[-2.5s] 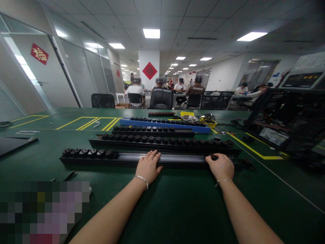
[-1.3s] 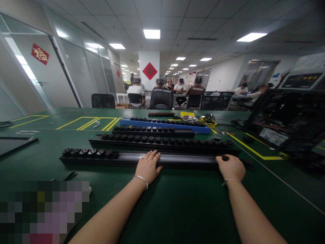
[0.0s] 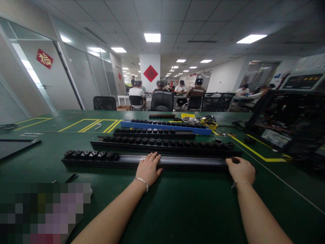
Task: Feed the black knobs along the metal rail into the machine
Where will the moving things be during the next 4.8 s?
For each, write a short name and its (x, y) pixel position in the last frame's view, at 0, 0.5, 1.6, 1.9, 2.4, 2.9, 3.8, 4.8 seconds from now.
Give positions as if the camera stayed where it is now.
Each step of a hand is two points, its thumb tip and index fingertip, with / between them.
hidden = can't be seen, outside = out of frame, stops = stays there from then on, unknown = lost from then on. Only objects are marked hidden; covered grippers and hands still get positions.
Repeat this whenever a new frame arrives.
black knob: (236, 161) (239, 161) (243, 162) (244, 162) (246, 162) (249, 162) (255, 163) (256, 167)
right hand: (228, 158)/(233, 159) (230, 160)/(236, 161) (235, 159)/(241, 161) (236, 159)/(242, 161) (238, 159)/(244, 161) (242, 161)/(246, 162) (248, 161)/(251, 157) (200, 159)/(195, 155)

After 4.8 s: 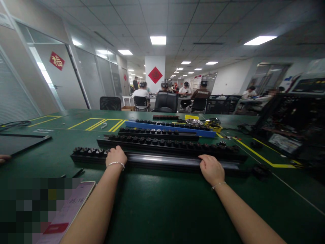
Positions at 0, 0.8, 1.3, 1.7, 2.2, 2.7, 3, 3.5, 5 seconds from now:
black knob: (121, 157) (123, 155) (125, 155) (126, 155) (128, 155) (130, 156) (131, 155) (133, 155) (140, 155)
left hand: (120, 154)/(119, 150) (128, 156)/(121, 155) (130, 155)/(120, 156) (131, 155)/(123, 157) (133, 155)/(125, 158) (135, 155)/(126, 158) (136, 155)/(128, 158) (138, 155)/(130, 158) (145, 156)/(136, 158)

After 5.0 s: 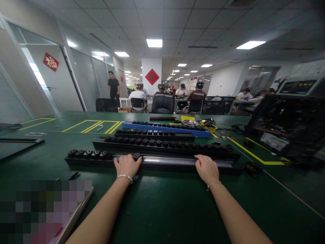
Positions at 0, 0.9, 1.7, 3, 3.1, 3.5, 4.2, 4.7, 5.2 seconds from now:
black knob: (137, 157) (142, 157) (146, 157) (153, 158) (153, 158) (154, 158) (157, 159) (159, 159) (162, 159)
left hand: (141, 157)/(133, 160) (146, 158)/(139, 161) (148, 159)/(142, 160) (153, 162)/(149, 161) (153, 162)/(150, 161) (155, 163)/(151, 160) (157, 164)/(154, 161) (158, 166)/(155, 161) (159, 167)/(158, 161)

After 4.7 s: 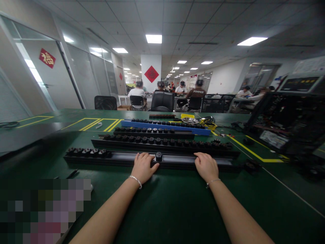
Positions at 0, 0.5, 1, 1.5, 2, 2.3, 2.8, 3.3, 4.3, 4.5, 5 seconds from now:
black knob: (158, 157) (161, 157) (163, 157) (164, 157) (166, 157) (168, 157) (169, 157) (171, 157) (176, 157) (177, 157) (179, 157)
left hand: (158, 164)/(155, 159) (159, 165)/(157, 159) (160, 166)/(159, 159) (160, 168)/(160, 159) (161, 169)/(162, 159) stops
right hand: (199, 158)/(194, 155) (199, 158)/(194, 154) (199, 158)/(194, 155) (193, 157)/(190, 154) (173, 159)/(173, 153) (170, 158)/(172, 153) (168, 158)/(170, 154) (170, 158)/(171, 154) (175, 158)/(176, 155) (176, 158)/(176, 155) (178, 158)/(179, 155)

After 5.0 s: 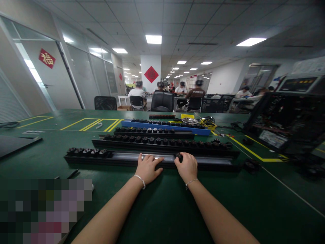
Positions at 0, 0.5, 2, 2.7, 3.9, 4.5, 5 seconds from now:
black knob: (179, 157) (182, 158) (191, 158) (194, 157) (204, 157) (209, 157) (211, 158)
right hand: (178, 158)/(179, 155) (181, 158)/(182, 155) (188, 158)/(189, 155) (191, 157)/(194, 157) (201, 157)/(204, 157) (205, 157)/(209, 157) (207, 157)/(210, 157)

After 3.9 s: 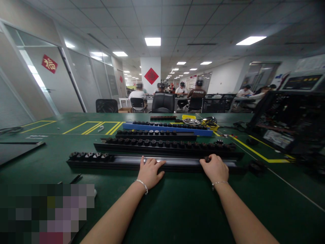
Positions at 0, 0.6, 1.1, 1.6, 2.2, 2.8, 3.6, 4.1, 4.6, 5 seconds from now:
black knob: (208, 159) (213, 159) (215, 160) (217, 160) (221, 160) (227, 160) (230, 161) (236, 161) (241, 161) (245, 162)
left hand: (163, 172)/(165, 162) (164, 172)/(165, 162) (163, 172)/(165, 162) (163, 172)/(165, 162) (161, 171)/(165, 161) (158, 169)/(160, 157) stops
right hand: (204, 159)/(208, 159) (209, 159)/(213, 159) (210, 159)/(214, 159) (213, 159)/(217, 159) (216, 158)/(221, 159) (221, 159)/(226, 159) (224, 159)/(229, 159) (230, 159)/(235, 159) (234, 159)/(240, 159) (238, 159)/(243, 160)

